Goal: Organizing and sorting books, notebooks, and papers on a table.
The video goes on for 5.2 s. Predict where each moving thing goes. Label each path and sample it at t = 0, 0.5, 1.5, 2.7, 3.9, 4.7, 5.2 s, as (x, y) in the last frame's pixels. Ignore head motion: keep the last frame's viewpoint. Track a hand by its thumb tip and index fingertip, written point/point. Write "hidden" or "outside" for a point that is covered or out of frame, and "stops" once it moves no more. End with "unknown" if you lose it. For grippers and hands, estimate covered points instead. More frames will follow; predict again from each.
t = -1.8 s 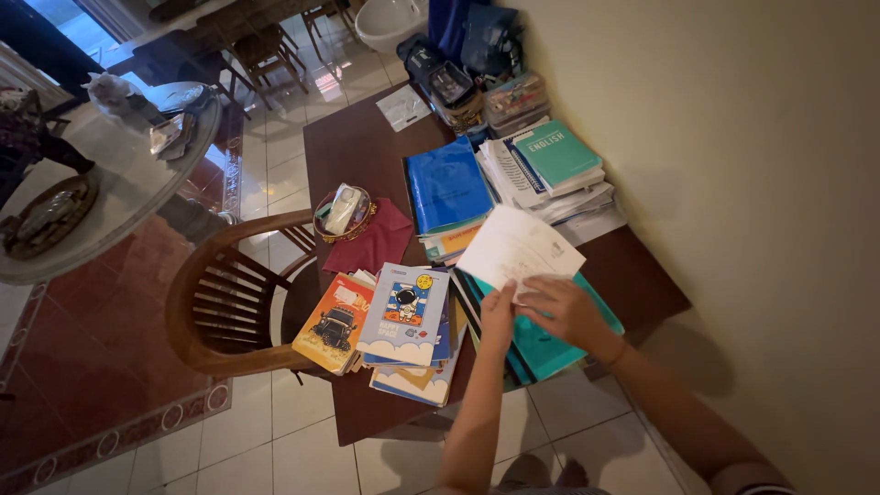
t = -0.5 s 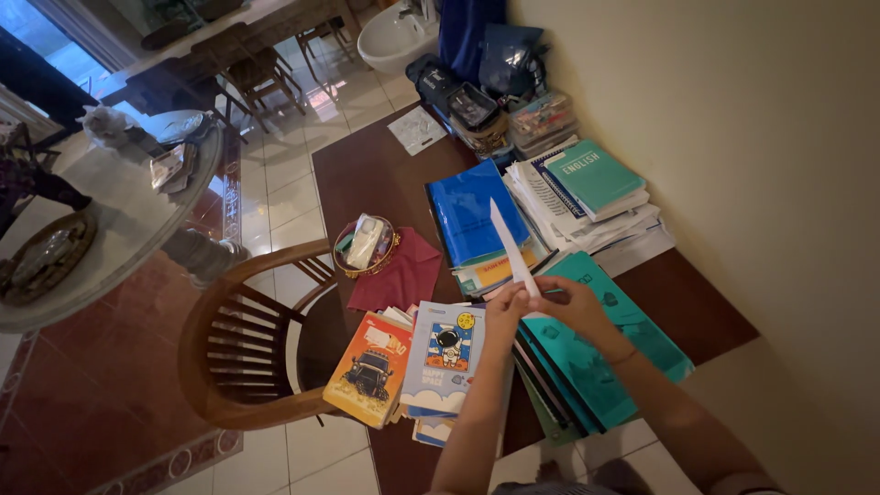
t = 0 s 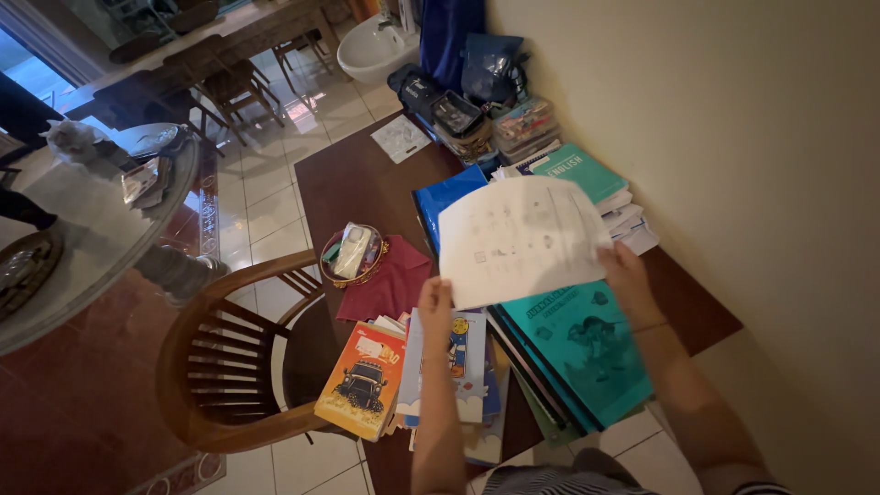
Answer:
white worksheet with small pictures: (523, 241) (529, 266) (547, 286) (540, 257) (509, 243) (517, 246) (554, 231)
green English book with blue spiral notebook: (579, 172) (579, 172) (579, 172) (579, 172) (579, 172) (579, 172) (617, 158)
left hand: (446, 280)/(452, 282) (450, 292)/(455, 294) (495, 285)/(495, 282) (496, 270)/(495, 269) (479, 257)/(478, 252) (485, 259)/(484, 255) (519, 235)/(519, 234)
right hand: (597, 252)/(587, 246) (604, 250)/(599, 239) (582, 223)/(569, 214) (572, 212)/(610, 156) (573, 203)/(578, 181) (579, 204)/(574, 190) (586, 187)/(589, 186)

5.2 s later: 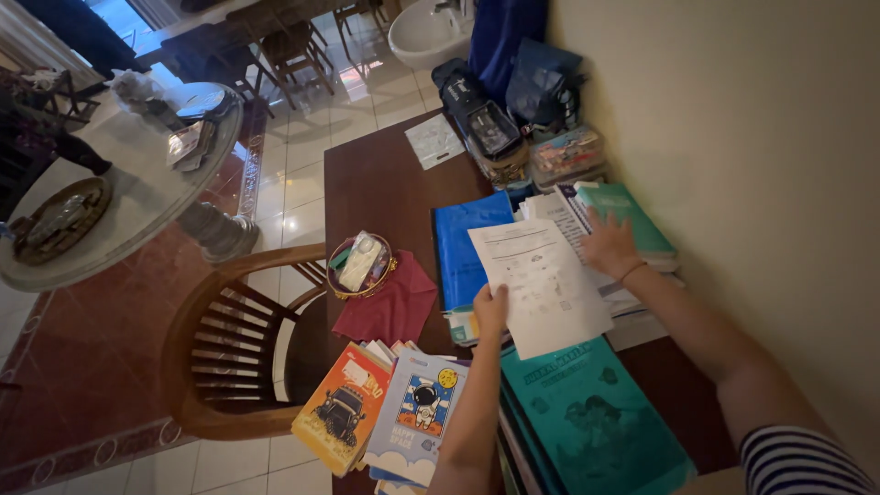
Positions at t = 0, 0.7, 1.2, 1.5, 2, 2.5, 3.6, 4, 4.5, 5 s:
white worksheet with small pictures: (540, 286) (565, 247) (570, 250) (568, 257) (558, 242) (549, 235) hidden hidden hidden (552, 255)
green English book with blue spiral notebook: (623, 221) (606, 203) (601, 197) (601, 197) (603, 196) (598, 205) (588, 232) (586, 226) (588, 223) (596, 194)
left hand: (502, 284)/(504, 281) (547, 246)/(537, 242) (540, 257)/(534, 259) (538, 261)/(534, 258) (533, 248)/(506, 229) (555, 252)/(524, 228) (592, 306)/(555, 268) (552, 295)/(533, 281) (566, 293)/(555, 298) (600, 305)/(599, 302)
right hand: (583, 246)/(587, 245) (577, 236)/(579, 218) (592, 237)/(583, 229) (592, 237)/(582, 228) (590, 237)/(580, 227) (568, 231)/(573, 226) (623, 291)/(618, 284) (619, 242)/(609, 255) (608, 234)/(606, 249) (632, 215)/(615, 212)

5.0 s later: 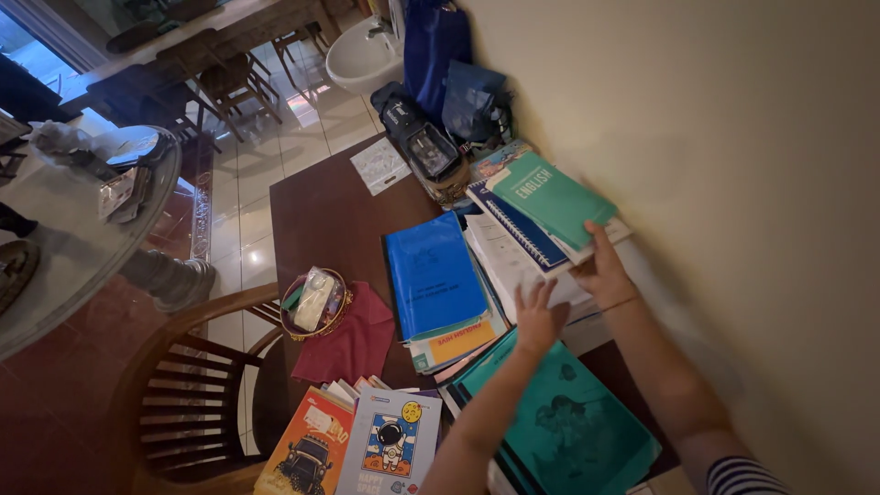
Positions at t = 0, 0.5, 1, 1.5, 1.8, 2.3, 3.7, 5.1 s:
green English book with blue spiral notebook: (549, 205) (548, 216) (542, 241) (543, 242) (545, 235) stops
left hand: (569, 312)/(567, 309) (542, 309)/(545, 304) (527, 312)/(520, 295) (526, 283)/(510, 267) (553, 282)/(548, 276) (553, 267)/(512, 244) (530, 307)/(505, 289) (532, 296)/(514, 281)
right hand: (586, 222)/(570, 219) (582, 232)/(570, 231) (558, 260)/(557, 269) (569, 274)/(562, 275) (577, 273)/(572, 274) (563, 273)/(554, 271) (584, 303)/(588, 318) (581, 303)/(576, 307)

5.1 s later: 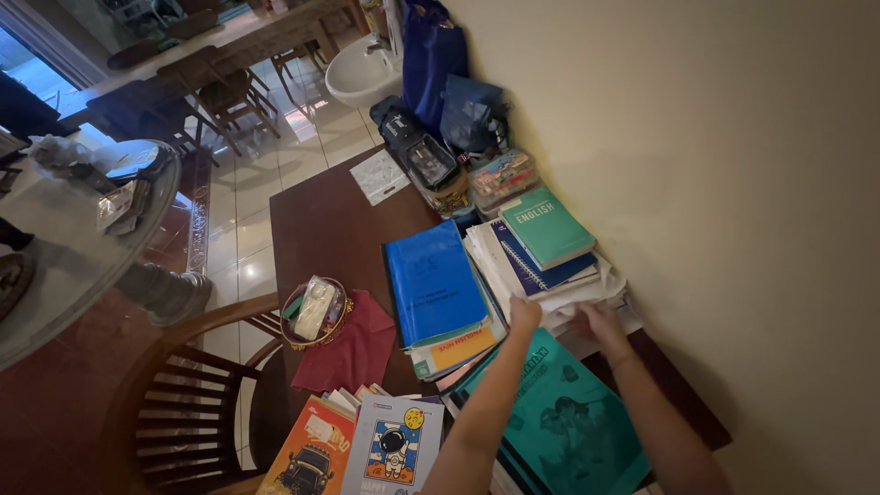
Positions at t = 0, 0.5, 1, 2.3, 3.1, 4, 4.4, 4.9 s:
stack of teal-covered workbooks: (557, 417) (557, 417) (538, 410) (530, 449) (501, 426) (519, 470) stops
left hand: (533, 295)/(515, 282) (501, 328)/(491, 305) (478, 420)/(452, 396) (488, 472)/(459, 448) (478, 461)/(448, 450) (406, 462)/(400, 446) (397, 431)/(386, 412) (394, 448)/(382, 427)
right hand: (580, 301)/(576, 306) (579, 329)/(586, 329) (568, 389)/(576, 387) (557, 435)/(558, 426) (556, 424)/(543, 406) (488, 395)/(487, 365) (402, 360)/(399, 341) (363, 383)/(367, 374)

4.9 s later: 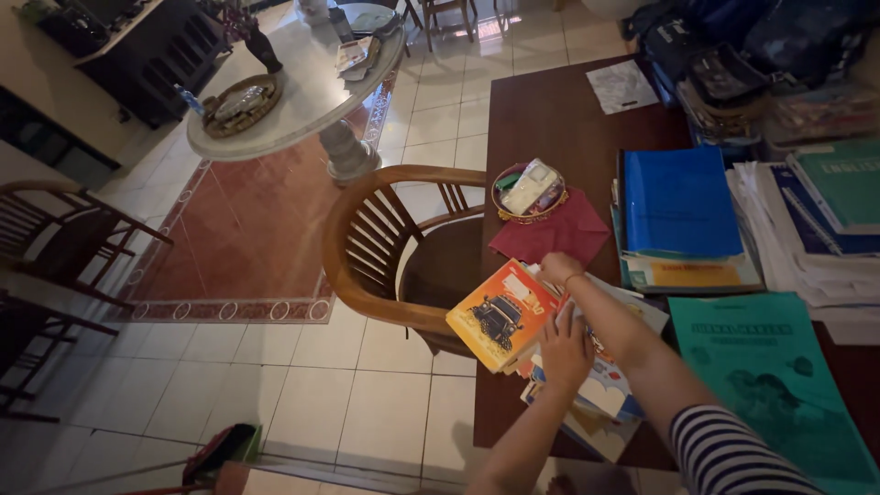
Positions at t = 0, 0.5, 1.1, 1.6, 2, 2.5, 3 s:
white sheet with printed text: hidden (551, 258) (556, 246) (531, 299) (614, 305) (659, 321) (661, 345)
left hand: (587, 336)/(583, 314) (579, 335)/(579, 322) (516, 287)/(547, 276) (557, 281)/(559, 260) (607, 300)/(609, 270) (653, 325)/(580, 268) (605, 312)/(606, 302)
right hand: (538, 277)/(542, 272) (546, 240)/(550, 237) (569, 273)/(554, 254) (578, 363)/(574, 361) (656, 287)/(634, 272) (695, 287)/(657, 272) (758, 297)/(735, 274)

